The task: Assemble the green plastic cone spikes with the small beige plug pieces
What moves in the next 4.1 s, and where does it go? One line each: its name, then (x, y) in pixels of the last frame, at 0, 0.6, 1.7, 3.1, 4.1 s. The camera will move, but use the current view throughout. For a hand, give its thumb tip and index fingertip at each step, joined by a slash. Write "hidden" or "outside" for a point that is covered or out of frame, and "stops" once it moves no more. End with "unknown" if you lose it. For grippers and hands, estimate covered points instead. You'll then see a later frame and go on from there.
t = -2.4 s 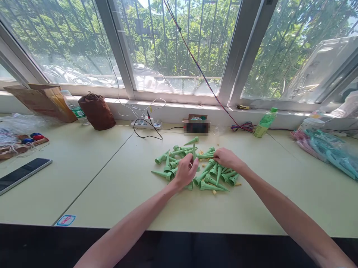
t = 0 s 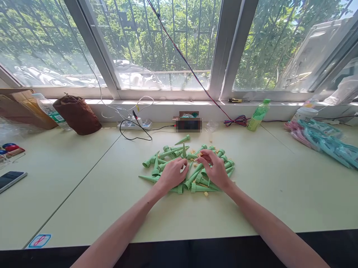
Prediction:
small beige plug piece: (197, 157) (193, 161) (194, 164) (199, 161) (194, 161)
left hand: (188, 165)/(186, 169) (192, 165)/(193, 166) (190, 164)/(193, 168) (191, 161)/(189, 160) (190, 158)/(187, 164)
right hand: (201, 158)/(200, 154) (196, 162)/(197, 162) (197, 161)/(197, 165) (200, 160)/(202, 164) (197, 161)/(196, 165)

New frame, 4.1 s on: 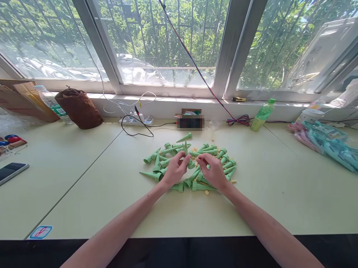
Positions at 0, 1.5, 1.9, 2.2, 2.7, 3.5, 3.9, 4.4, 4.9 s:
green plastic cone spike: (189, 158) (188, 149) (190, 153) (193, 156) (189, 153) (193, 158) (190, 153) (194, 156) (195, 157)
small beige plug piece: (196, 159) (194, 150) (195, 153) (195, 153) (194, 152) (195, 153) (195, 153) hidden hidden
left hand: (191, 156)/(188, 161) (193, 153)/(190, 156) (192, 157)/(190, 160) (192, 161)/(195, 158) (188, 156)/(190, 156) (192, 162)/(197, 156) (190, 156)/(192, 152) (194, 162)/(198, 155) (193, 160)/(197, 157)
right hand: (199, 159)/(197, 163) (197, 153)/(196, 158) (198, 155)/(198, 161) (199, 155)/(198, 161) (196, 156)/(194, 150) (199, 156)/(200, 164) (195, 160)/(194, 153) (200, 155)/(199, 161) (199, 155)/(198, 160)

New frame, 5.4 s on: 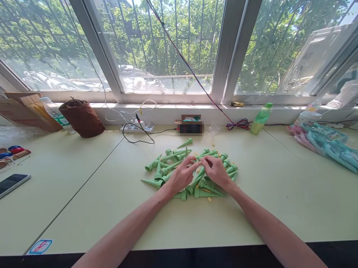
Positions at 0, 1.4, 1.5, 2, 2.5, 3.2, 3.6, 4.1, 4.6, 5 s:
left hand: (193, 169)/(202, 164) (194, 167)/(199, 157) (195, 166)/(196, 155) (189, 157)/(192, 170) (197, 167)/(197, 162) (196, 166)/(197, 162) (191, 160)/(192, 171) (197, 166)/(194, 166) (197, 169)/(198, 161) (193, 167)/(199, 158)

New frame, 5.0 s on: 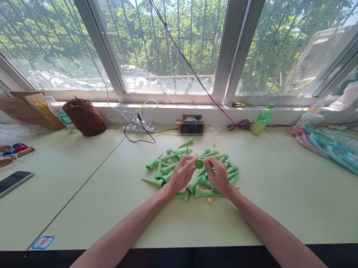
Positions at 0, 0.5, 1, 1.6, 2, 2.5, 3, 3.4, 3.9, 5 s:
left hand: (194, 167)/(199, 158) (192, 160)/(191, 171) (198, 169)/(197, 164) (198, 168)/(199, 163) (195, 164)/(196, 159) (195, 164)/(190, 174) (198, 169)/(198, 166) (197, 171)/(200, 162) (193, 167)/(201, 157) (199, 171)/(199, 162)

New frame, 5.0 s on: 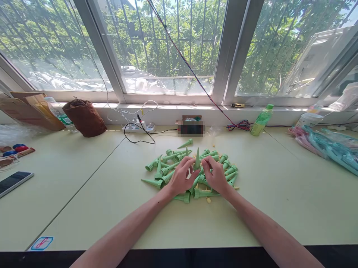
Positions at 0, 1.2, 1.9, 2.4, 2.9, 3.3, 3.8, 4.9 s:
left hand: (198, 171)/(199, 162) (197, 167)/(192, 171) (194, 169)/(200, 160) (191, 164)/(191, 174) (197, 169)/(197, 165) (196, 169)/(201, 162) (193, 164)/(189, 176) (196, 170)/(198, 160)

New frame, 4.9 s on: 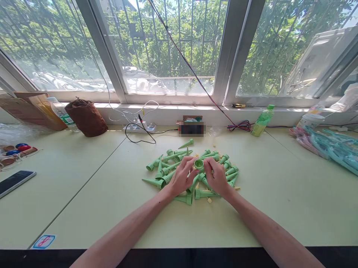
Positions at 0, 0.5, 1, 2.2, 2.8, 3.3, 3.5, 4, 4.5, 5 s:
left hand: (196, 170)/(199, 160) (193, 168)/(201, 160) (191, 159)/(193, 172) (198, 168)/(199, 164) (193, 162)/(194, 170) (198, 167)/(193, 171) (198, 169)/(198, 166) (192, 168)/(200, 159) (192, 159)/(192, 171) (199, 170)/(201, 161)

